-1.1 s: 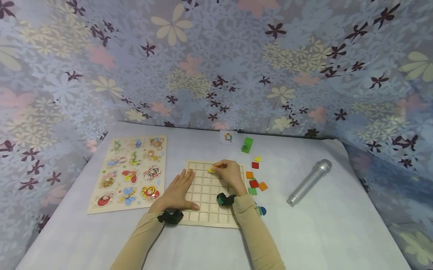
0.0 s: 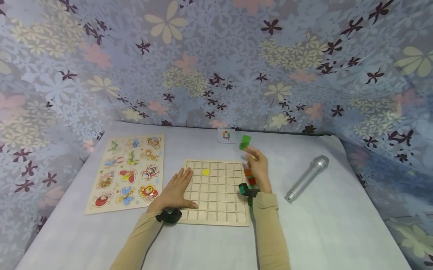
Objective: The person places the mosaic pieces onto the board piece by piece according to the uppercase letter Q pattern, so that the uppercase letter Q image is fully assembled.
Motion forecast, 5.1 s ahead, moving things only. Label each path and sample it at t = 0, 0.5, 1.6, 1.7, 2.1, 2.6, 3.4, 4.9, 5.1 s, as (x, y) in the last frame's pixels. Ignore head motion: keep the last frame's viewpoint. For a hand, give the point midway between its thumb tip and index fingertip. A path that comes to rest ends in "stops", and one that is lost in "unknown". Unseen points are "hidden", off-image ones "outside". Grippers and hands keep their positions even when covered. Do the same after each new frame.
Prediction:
yellow quarter-circle tile: (256, 157) (256, 157) (261, 169) (261, 169) (252, 166) (227, 170) (220, 172) stops
right hand: (251, 151) (263, 154) (265, 167) (264, 168) (251, 163) (233, 167) (225, 171) (257, 162) (257, 162)

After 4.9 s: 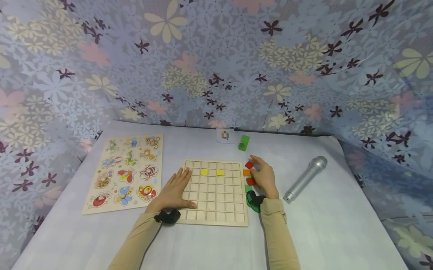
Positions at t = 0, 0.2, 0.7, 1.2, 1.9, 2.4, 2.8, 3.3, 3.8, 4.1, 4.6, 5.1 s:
red square tile: (249, 165) (248, 165) (240, 166) (240, 165) (229, 165) (214, 171) stops
red square tile: (250, 181) (250, 181) (250, 181) (250, 181) (250, 181) (250, 181) (250, 181) (250, 181) (251, 180) (250, 178) (248, 167) (222, 182)
right hand: (256, 162) (256, 162) (253, 166) (247, 163) (236, 164) (220, 168) (218, 169) (259, 167) (257, 179) (256, 178) (255, 166) (230, 180)

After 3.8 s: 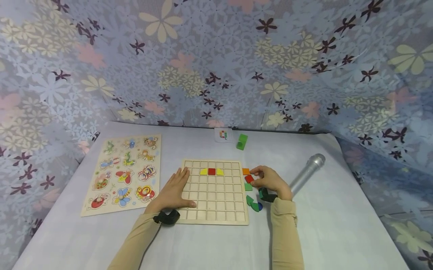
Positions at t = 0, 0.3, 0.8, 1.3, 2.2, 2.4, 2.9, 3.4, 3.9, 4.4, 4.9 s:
red square tile: (249, 178) (248, 177) (246, 166) (220, 181) (211, 196) stops
green square tile: hidden hidden (249, 179) (249, 179) (249, 179) (249, 179) (249, 179) (248, 180) (246, 177) (250, 170) (227, 171)
right hand: (256, 178) (254, 176) (253, 164) (229, 179) (222, 189) (238, 173) (256, 174) (255, 176) (251, 175) (253, 169) (234, 168)

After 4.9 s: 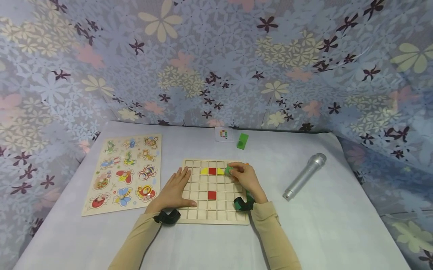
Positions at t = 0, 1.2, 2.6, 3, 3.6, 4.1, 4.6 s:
green square tile: (227, 171) (220, 178) stops
green square tile: hidden hidden (249, 185) (239, 181) (220, 186) stops
right hand: (235, 168) (243, 172) (253, 183) (245, 177) (226, 185) (236, 175) (260, 174)

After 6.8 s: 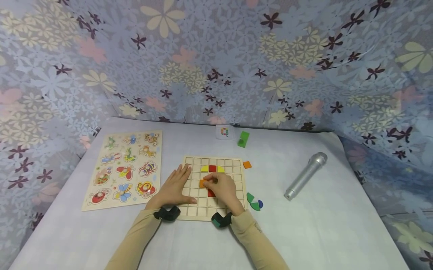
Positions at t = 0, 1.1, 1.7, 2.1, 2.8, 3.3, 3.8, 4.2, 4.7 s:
orange square tile: (247, 165) (247, 165) (249, 165) (234, 164) (210, 168) (204, 175) stops
right hand: (210, 180) (254, 165) (253, 165) (241, 164) (219, 166) (211, 172) (213, 171) (242, 169) (264, 193)

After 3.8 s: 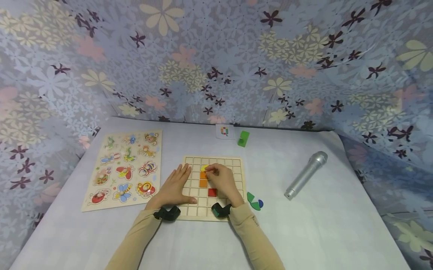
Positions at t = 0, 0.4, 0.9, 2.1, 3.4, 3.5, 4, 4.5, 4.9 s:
green quarter-circle tile: (250, 197) (250, 197) (250, 197) (254, 174) (208, 185) (206, 186) (203, 191) stops
right hand: (212, 171) (242, 168) (263, 192) (254, 173) (211, 183) (211, 183) (208, 188) (214, 185) (251, 182)

